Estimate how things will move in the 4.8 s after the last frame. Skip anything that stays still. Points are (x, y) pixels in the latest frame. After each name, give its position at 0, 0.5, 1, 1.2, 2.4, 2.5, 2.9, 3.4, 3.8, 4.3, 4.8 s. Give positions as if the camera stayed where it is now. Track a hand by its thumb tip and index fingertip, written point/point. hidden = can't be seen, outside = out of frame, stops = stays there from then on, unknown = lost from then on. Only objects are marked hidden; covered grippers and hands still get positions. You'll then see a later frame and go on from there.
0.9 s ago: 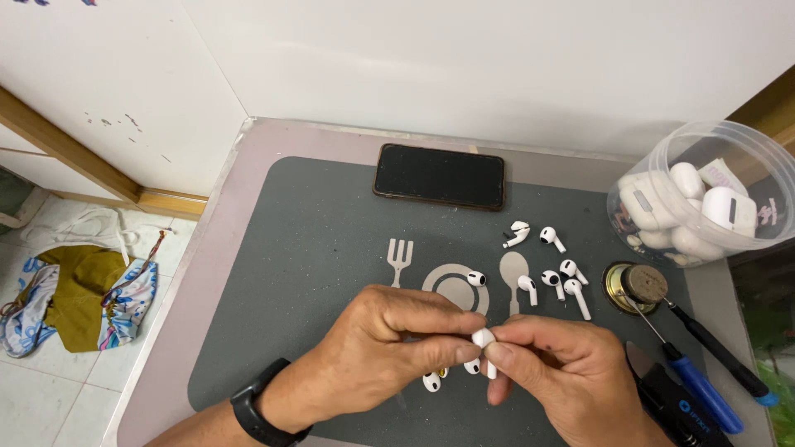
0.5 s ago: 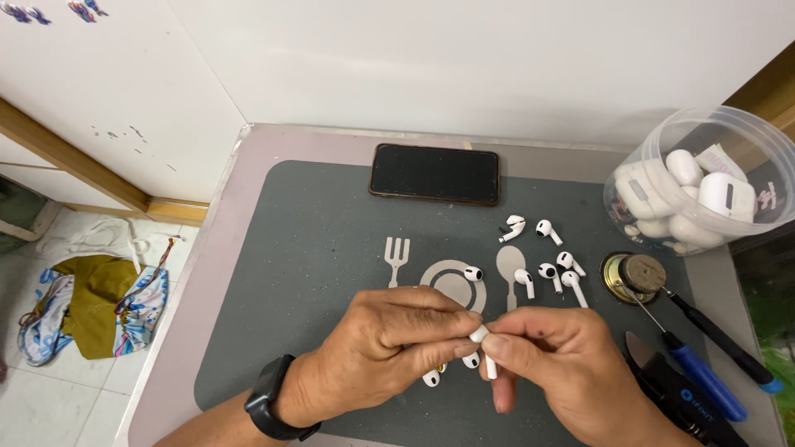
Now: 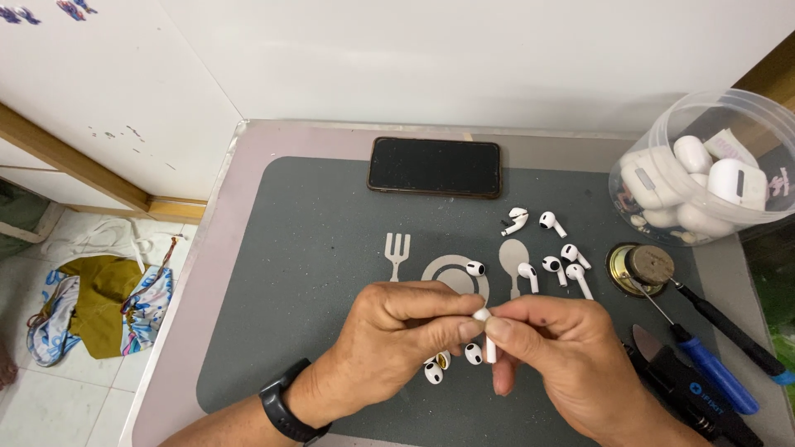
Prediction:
white earbud with stem: (486, 330) (485, 326) (475, 346) (474, 343) (599, 248) stops
open white earbud with gold interior: hidden hidden hidden hidden hidden hidden (426, 311) (485, 307) (523, 278) (510, 289) (504, 300)
left hand: (474, 332)/(487, 307) (465, 319)/(478, 289) (471, 349)/(482, 315) (471, 348)/(476, 317) (433, 351)/(412, 355) (425, 351)/(403, 358) (420, 315)/(412, 320) (482, 314)/(478, 320) (439, 337)/(468, 316) (461, 370)/(429, 358) (439, 387)/(441, 380)
right hand: (491, 327)/(478, 334) (493, 321)/(486, 351) (476, 340)/(464, 351) (474, 339)/(467, 358) (476, 369)/(474, 338) (458, 366)/(460, 345) (456, 349)/(462, 334) (492, 325)/(487, 302) (530, 292)/(523, 266) (519, 303)/(510, 273) (515, 309)/(499, 284)

